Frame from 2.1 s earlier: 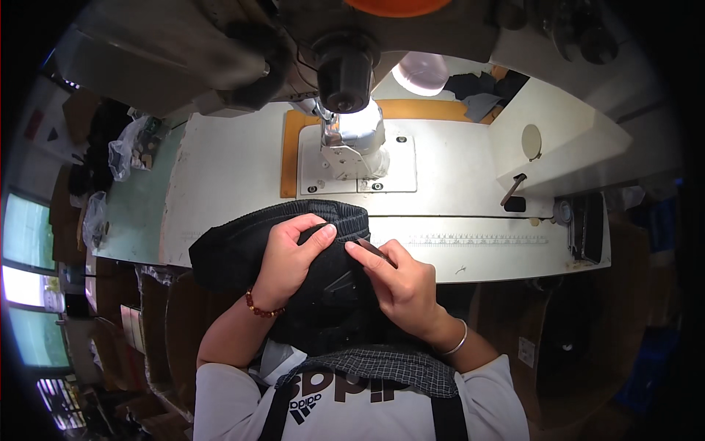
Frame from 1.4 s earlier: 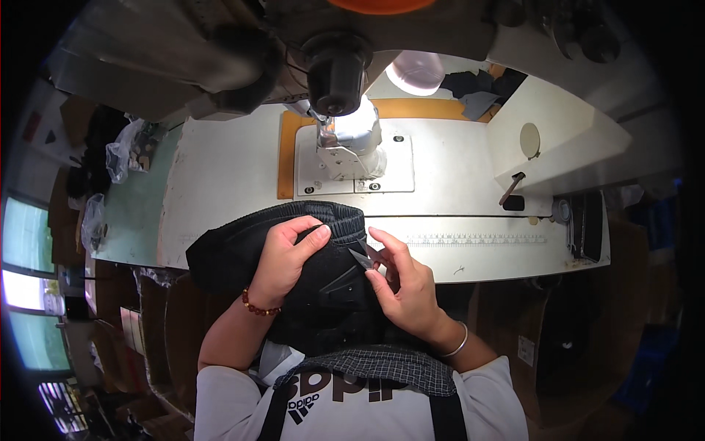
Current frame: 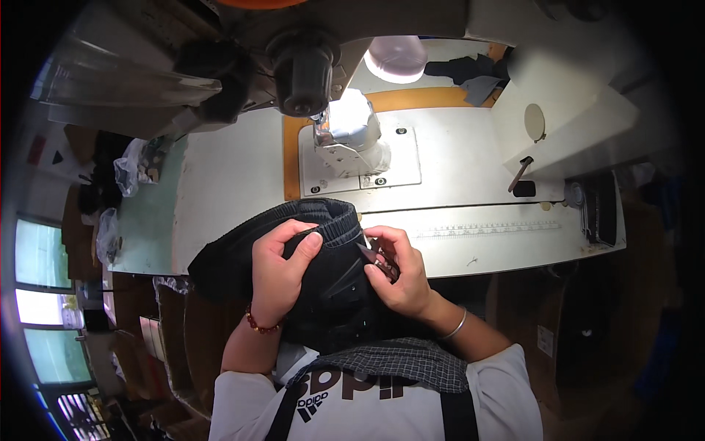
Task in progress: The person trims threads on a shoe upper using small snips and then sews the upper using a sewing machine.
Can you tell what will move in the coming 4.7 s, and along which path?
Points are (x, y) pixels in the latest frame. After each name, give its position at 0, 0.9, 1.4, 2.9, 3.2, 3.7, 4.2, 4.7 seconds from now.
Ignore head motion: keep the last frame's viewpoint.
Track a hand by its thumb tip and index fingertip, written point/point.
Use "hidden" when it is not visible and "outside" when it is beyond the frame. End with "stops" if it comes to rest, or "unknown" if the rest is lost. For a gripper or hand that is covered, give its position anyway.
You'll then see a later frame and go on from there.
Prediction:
small metal thread snips: (377, 259) (387, 222) (372, 219) (352, 233) (353, 238) (357, 241) (349, 250) (363, 245)
left hand: (319, 238)/(320, 238) (325, 242)/(324, 235) (304, 226)/(315, 231) (295, 221)/(315, 221) (291, 220)/(315, 214) (286, 218)/(312, 215) (290, 225)/(291, 203) (314, 235)/(311, 217)
right hand: (366, 262)/(370, 231) (369, 241)/(372, 233) (356, 239)/(354, 229) (358, 254)/(336, 234) (356, 250)/(343, 223) (356, 259)/(342, 238) (353, 263)/(328, 253) (356, 252)/(361, 219)

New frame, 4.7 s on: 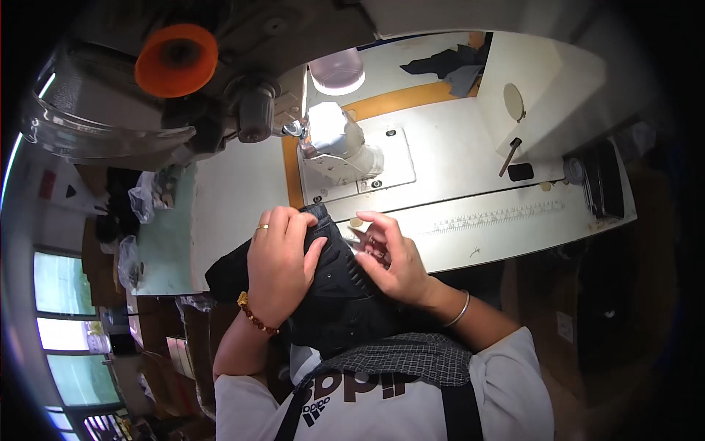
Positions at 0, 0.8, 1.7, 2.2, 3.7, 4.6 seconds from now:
black boot: (324, 284) (330, 287) (320, 287) (317, 286) (331, 294) (345, 280)
small metal thread snips: (365, 246) (345, 233) (348, 244) (350, 247) (357, 213) (385, 187)
left hand: (317, 242)/(310, 225) (319, 230)/(319, 228) (309, 223)/(311, 222) (315, 221)/(318, 220) (313, 227)/(323, 225) (335, 207)/(338, 195)
right hand: (359, 254)/(360, 222) (345, 239)/(348, 227) (350, 256)/(346, 231) (339, 237)/(342, 231) (337, 221)/(334, 211) (367, 190)/(381, 170)

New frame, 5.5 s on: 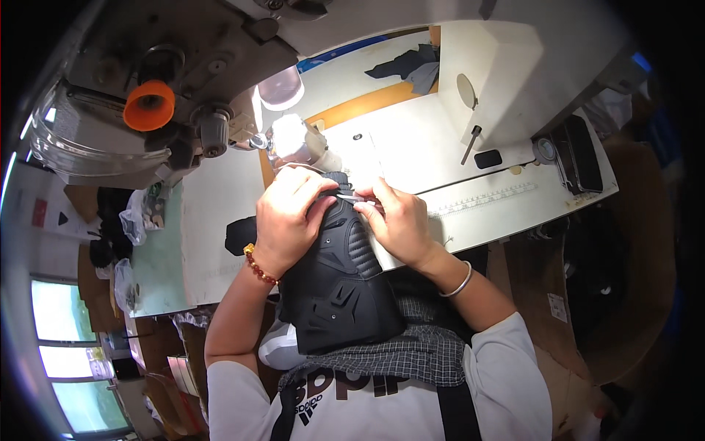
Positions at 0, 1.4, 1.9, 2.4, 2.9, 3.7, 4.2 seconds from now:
black boot: (336, 270) (333, 273) (324, 258) (280, 238) (249, 253) (258, 256) (266, 273)
small metal thread snips: (356, 198) (347, 203) (423, 190) stops
left hand: (329, 198)/(331, 186) (316, 197)/(315, 197) (302, 273)/(290, 257) (257, 221)/(258, 192) (238, 200)/(251, 182) (253, 161)/(263, 149) (263, 169)/(264, 158)
right hand: (357, 206)/(364, 193) (354, 206)/(359, 195) (357, 203)/(348, 173) (331, 177)/(320, 144) (301, 214)/(293, 194) (328, 185)/(322, 167) (335, 176)/(327, 146)

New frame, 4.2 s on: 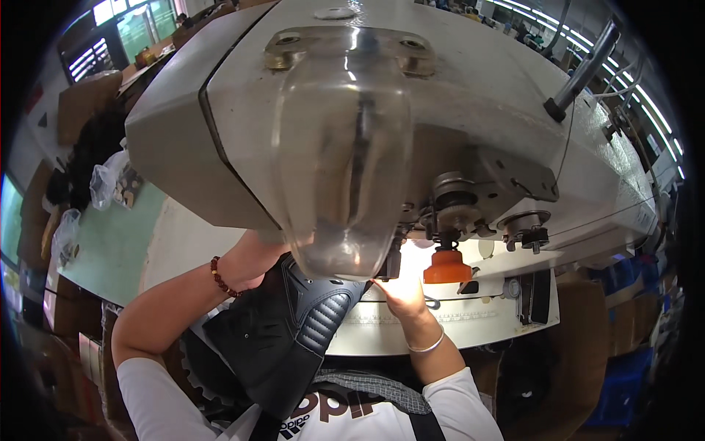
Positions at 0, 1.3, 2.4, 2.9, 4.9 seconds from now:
black boot: (275, 336) (281, 333) (223, 338) (228, 316) (219, 276)
left hand: (307, 238)/(308, 226) (311, 234)/(314, 221) (323, 249)/(326, 230) (320, 249)/(322, 223) (285, 282)/(292, 251)
right hand: (368, 273)/(370, 244) (375, 278)/(384, 248) (360, 277)/(358, 272) (364, 287)/(363, 266) (352, 287)/(336, 271)

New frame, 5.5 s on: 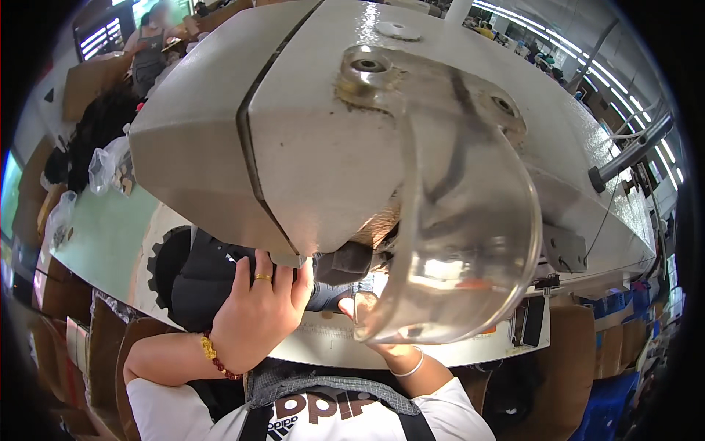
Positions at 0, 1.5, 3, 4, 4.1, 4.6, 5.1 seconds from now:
black boot: (215, 278) (212, 274) (214, 268) (212, 269) (211, 268) stops
left hand: (288, 288)/(299, 260) (290, 275)/(295, 257) (284, 302)/(297, 254) (288, 299)/(297, 252) (290, 297)/(297, 252) (285, 303)/(304, 247) (286, 300)/(304, 245)
right hand: (371, 294)/(347, 281) (333, 311)/(339, 276) (349, 300)/(349, 279) (345, 299)/(344, 278) (345, 300)/(342, 278) (338, 309)/(347, 297) (347, 305)/(345, 293)

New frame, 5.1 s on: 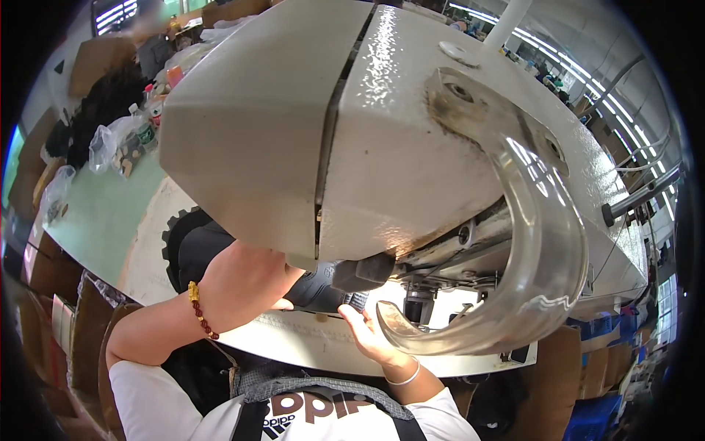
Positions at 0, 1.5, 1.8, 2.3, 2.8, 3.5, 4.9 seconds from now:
left hand: (283, 300)/(307, 247) (287, 296)/(301, 256) (283, 296)/(297, 259) (287, 290)/(304, 250) stops
right hand: (342, 310)/(340, 297) (339, 299)/(383, 272) (344, 304)/(384, 279) (347, 299)/(358, 284) (354, 292)/(346, 285) (366, 296)/(359, 280) (340, 299)/(337, 284)

